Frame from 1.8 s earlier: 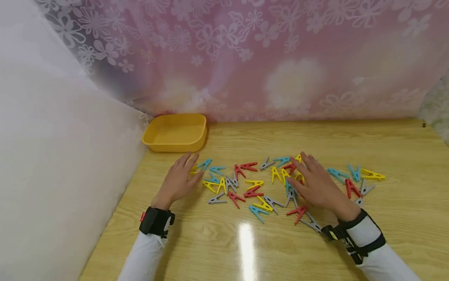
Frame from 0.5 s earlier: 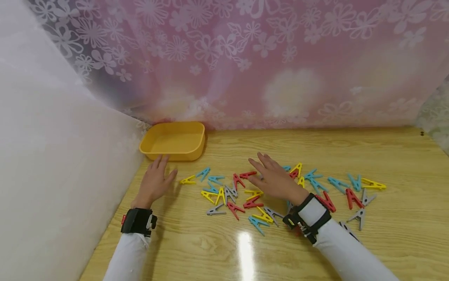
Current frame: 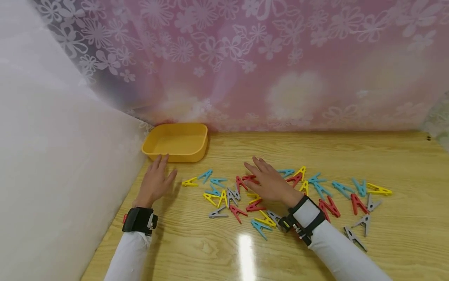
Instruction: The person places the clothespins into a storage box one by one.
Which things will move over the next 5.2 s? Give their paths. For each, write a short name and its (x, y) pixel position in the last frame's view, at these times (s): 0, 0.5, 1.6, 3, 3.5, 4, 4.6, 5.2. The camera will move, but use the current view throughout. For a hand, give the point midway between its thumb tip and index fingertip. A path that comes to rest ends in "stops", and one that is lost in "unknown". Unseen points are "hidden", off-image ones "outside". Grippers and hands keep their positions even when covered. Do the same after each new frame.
yellow plastic storage box: (175, 143) (176, 142) (195, 141) (238, 139) (245, 139) (253, 139) stops
left hand: (175, 162) (177, 157) (199, 159) (243, 160) unknown

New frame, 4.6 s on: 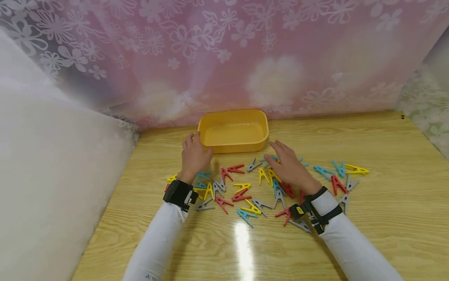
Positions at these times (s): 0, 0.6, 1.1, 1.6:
left hand: (208, 139) (199, 126) (203, 128) (206, 130)
right hand: (271, 149) (271, 140) (260, 140) (270, 134)

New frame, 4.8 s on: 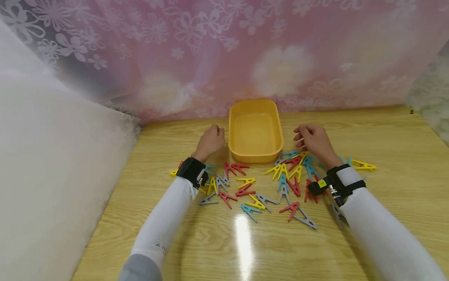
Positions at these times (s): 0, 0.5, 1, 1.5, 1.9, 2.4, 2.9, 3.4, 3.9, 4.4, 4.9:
blue clothespin: (309, 160) (309, 160) (309, 160) (309, 160) (309, 160) (309, 159) (295, 133) (262, 129) (255, 133) (253, 138) (253, 138)
left hand: (226, 132) (233, 129) (236, 127) (235, 129) stops
right hand: (300, 128) (303, 135) (314, 141) (316, 154) (314, 158) (316, 158) (301, 137) (267, 132) (262, 132) (284, 127) (304, 144)

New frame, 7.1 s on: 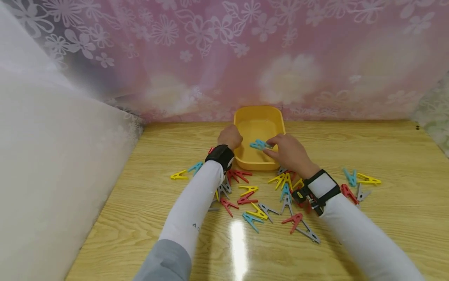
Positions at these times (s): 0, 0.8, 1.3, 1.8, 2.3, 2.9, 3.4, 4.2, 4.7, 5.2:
blue clothespin: (263, 144) (261, 154) stops
blue clothespin: (350, 177) (350, 177) (350, 177) (351, 177) (349, 174) (303, 133) (268, 147) (264, 156) stops
right hand: (268, 148) (312, 145) (352, 162) (349, 167) (346, 163) (300, 133) (267, 149) (293, 138) (342, 152) (360, 169)

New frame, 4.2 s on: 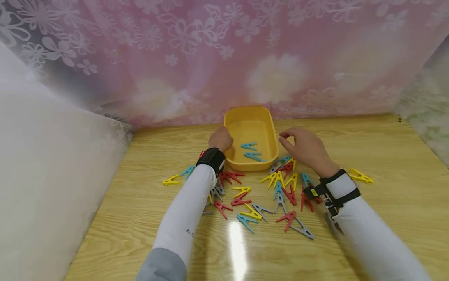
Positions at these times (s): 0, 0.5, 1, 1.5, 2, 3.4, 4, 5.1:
yellow clothespin: (361, 176) (361, 176) (361, 176) (357, 171) (355, 170) (260, 148) stops
right hand: (282, 139) (331, 151) (349, 167) (355, 169) (350, 170) (259, 149) (279, 141) (351, 179)

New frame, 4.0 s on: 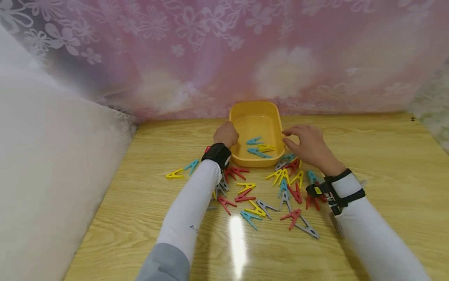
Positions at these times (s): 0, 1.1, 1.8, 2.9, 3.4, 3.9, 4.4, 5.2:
gray clothespin: hidden (357, 185) (341, 149) (254, 144) (245, 153) stops
right hand: (286, 138) (360, 179) (336, 149) (253, 147) (265, 140) (317, 140) (345, 165) (351, 189)

